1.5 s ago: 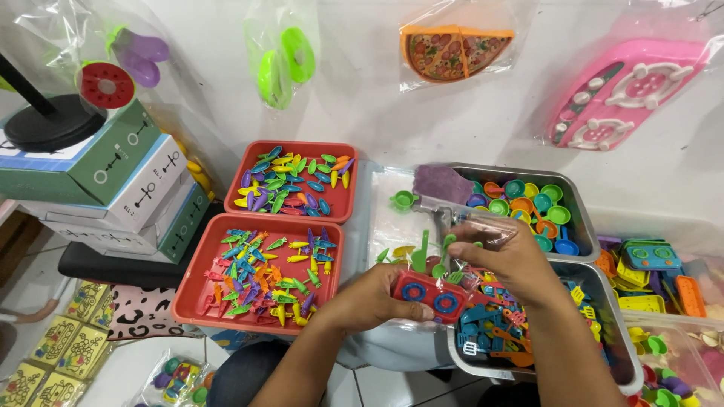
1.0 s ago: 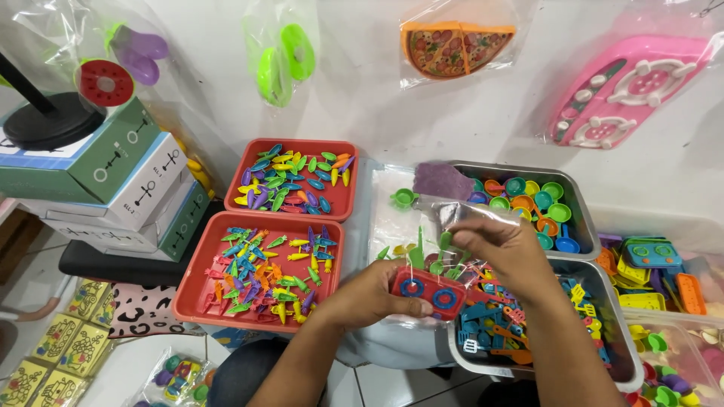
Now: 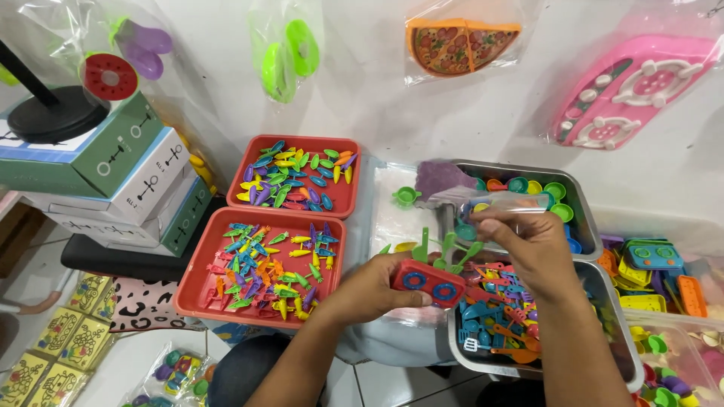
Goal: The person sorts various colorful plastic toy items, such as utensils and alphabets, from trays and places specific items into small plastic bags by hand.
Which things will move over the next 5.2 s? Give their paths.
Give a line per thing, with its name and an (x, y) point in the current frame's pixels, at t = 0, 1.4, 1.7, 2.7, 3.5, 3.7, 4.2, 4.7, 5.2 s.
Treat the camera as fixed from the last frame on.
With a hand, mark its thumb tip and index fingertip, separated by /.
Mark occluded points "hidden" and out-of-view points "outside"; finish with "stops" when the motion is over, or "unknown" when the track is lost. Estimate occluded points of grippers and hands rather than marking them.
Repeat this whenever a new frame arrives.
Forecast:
clear plastic bag: (464, 243) (446, 235) (453, 241) (452, 239) (444, 243) (416, 265) (400, 243) (381, 248) (380, 253)
red toy stove with blue burners: (429, 285) (425, 272) (424, 271) (425, 272) (427, 272) (407, 300) (383, 309) (377, 312) (377, 317)
green toy utensils: (445, 252) (438, 238) (436, 244) (433, 248) (433, 250) (425, 256) (403, 272) (380, 288) (378, 291)
left hand: (421, 306)/(429, 274) (422, 291)/(426, 261) (422, 292)/(427, 260) (420, 290)/(425, 261) (424, 288)/(418, 237) (390, 241)/(405, 217) (387, 234)/(382, 203) (369, 221)/(374, 211) (375, 223)/(374, 209)
right hand: (483, 226)/(477, 215) (468, 239)/(464, 221) (467, 253)/(464, 239) (461, 252)/(463, 237) (459, 237)/(449, 223) (427, 270)/(420, 271) (410, 292)/(398, 262) (416, 283)/(404, 248) (413, 266)/(408, 246)

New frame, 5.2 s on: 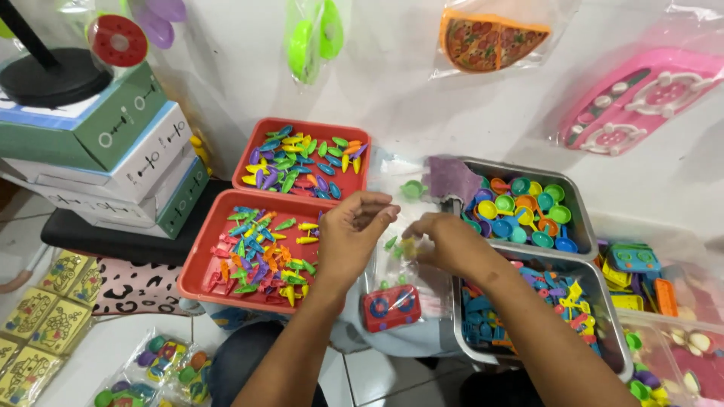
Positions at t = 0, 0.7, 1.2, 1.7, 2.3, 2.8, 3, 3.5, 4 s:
clear plastic bag: (396, 243) (393, 242) (390, 239) (389, 242) (392, 245) (410, 260) (421, 265) (435, 261) (437, 263)
red toy stove with blue burners: (391, 308) (386, 301) (386, 300) (384, 300) (385, 302) (402, 300) (412, 297) stops
green toy utensils: (393, 282) (388, 276) (387, 275) (385, 276) (391, 278) (409, 276) (426, 275) stops
pair of yellow toy corn cobs: (408, 248) (408, 248) (408, 248) (432, 228) (465, 200) (477, 227) (477, 226) (467, 230) (457, 237)
small red toy pan: hidden (430, 251) (417, 231) (406, 212) stops
left hand: (393, 213)/(392, 199) (392, 213)/(392, 200) (392, 214)/(392, 201) (392, 213)/(393, 202) (397, 214)/(404, 204) (428, 244)/(432, 232) (440, 253)/(440, 242) (444, 253)/(442, 242) (441, 251)/(439, 236)
right hand: (421, 259)/(417, 238) (428, 264)/(428, 248) (423, 237)/(420, 212) (416, 257)/(400, 223) (478, 206)/(473, 188) (497, 240)/(496, 218) (486, 237)/(492, 214) (475, 237)/(476, 221) (471, 244)/(468, 226)

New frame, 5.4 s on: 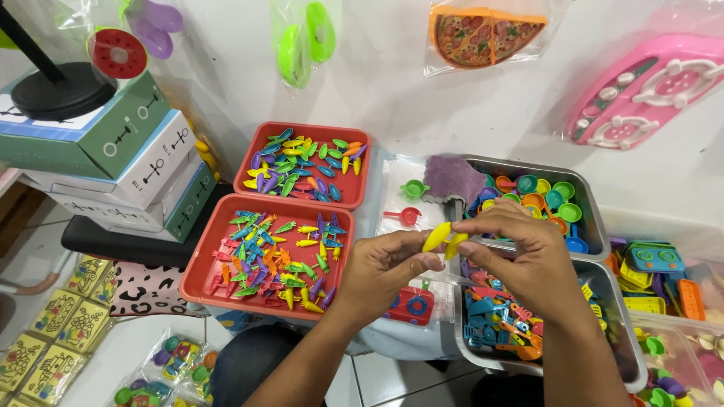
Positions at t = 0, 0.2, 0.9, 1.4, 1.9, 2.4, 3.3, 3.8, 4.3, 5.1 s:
clear plastic bag: (428, 271) (428, 272) (425, 271) (415, 263) (428, 268) (437, 261) (447, 237) (455, 214) (444, 223) (446, 244)
red toy stove with blue burners: (407, 305) (405, 307) (403, 307) (399, 307) (411, 313) (420, 321) (428, 286) (428, 299) (428, 300) (433, 282)
green toy utensils: (423, 284) (422, 285) (419, 284) (410, 285) (432, 298) (432, 309) (445, 288) (452, 278) (451, 275) hidden
pair of yellow toy corn cobs: (445, 240) (450, 241) (442, 242) (421, 225) (458, 231) (447, 240) (456, 240) (439, 246) (430, 258) (433, 253)
left hand: (433, 263)/(439, 241) (432, 263)/(438, 242) (429, 261)/(433, 236) (415, 238)/(416, 219) (436, 285)/(439, 246) (440, 279)/(446, 265) (439, 303)/(451, 274) (435, 290)/(443, 273) (435, 287)/(442, 266) (428, 302)/(435, 245)
right hand: (462, 255)/(457, 232) (465, 255)/(461, 230) (457, 256)/(451, 232) (456, 249)/(459, 235) (470, 247)/(469, 225) (476, 252)/(466, 215) (479, 232)/(478, 223) (453, 245)/(444, 227) (453, 242)/(443, 226) (452, 259)/(449, 247)

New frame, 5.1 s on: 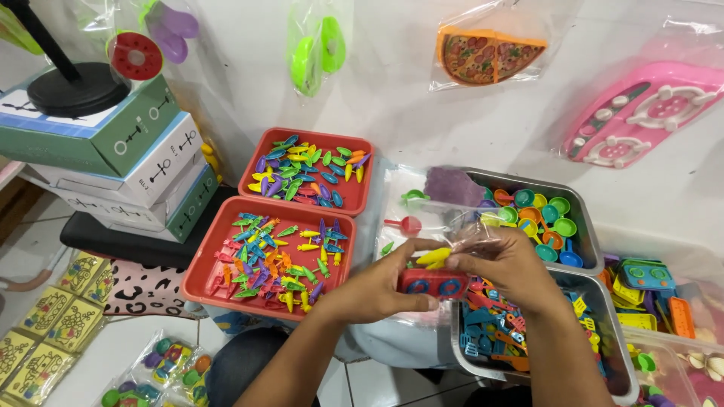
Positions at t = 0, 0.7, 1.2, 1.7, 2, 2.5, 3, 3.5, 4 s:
clear plastic bag: (447, 249) (459, 252) (455, 251) (450, 253) (452, 242) (436, 254) (402, 253) (387, 245) (392, 250)
red toy stove with blue burners: (433, 285) (437, 286) (439, 285) (438, 280) (437, 275) (428, 280) (396, 313) (385, 301) (391, 301)
green toy utensils: hidden hidden hidden hidden (452, 251) (434, 260) (415, 270) (394, 280) (397, 279)
pair of yellow toy corn cobs: (434, 258) (443, 262) (428, 272) (422, 268) (421, 264) (412, 278) (382, 315) (375, 301) (382, 299)
left hand: (428, 305)/(436, 250) (434, 304)/(442, 272) (433, 303)/(440, 272) (434, 289)/(439, 263) (432, 283)/(436, 261) (426, 258)/(420, 219) (382, 215)/(396, 205) (393, 220)/(397, 203) (395, 218)/(397, 209)
right hand: (452, 264)/(450, 252) (461, 254)/(456, 242) (448, 258)/(449, 247) (442, 256)/(444, 237) (480, 219)/(469, 215) (439, 250)/(430, 246) (402, 309)/(389, 274) (451, 237)/(430, 228) (406, 240)/(406, 227)

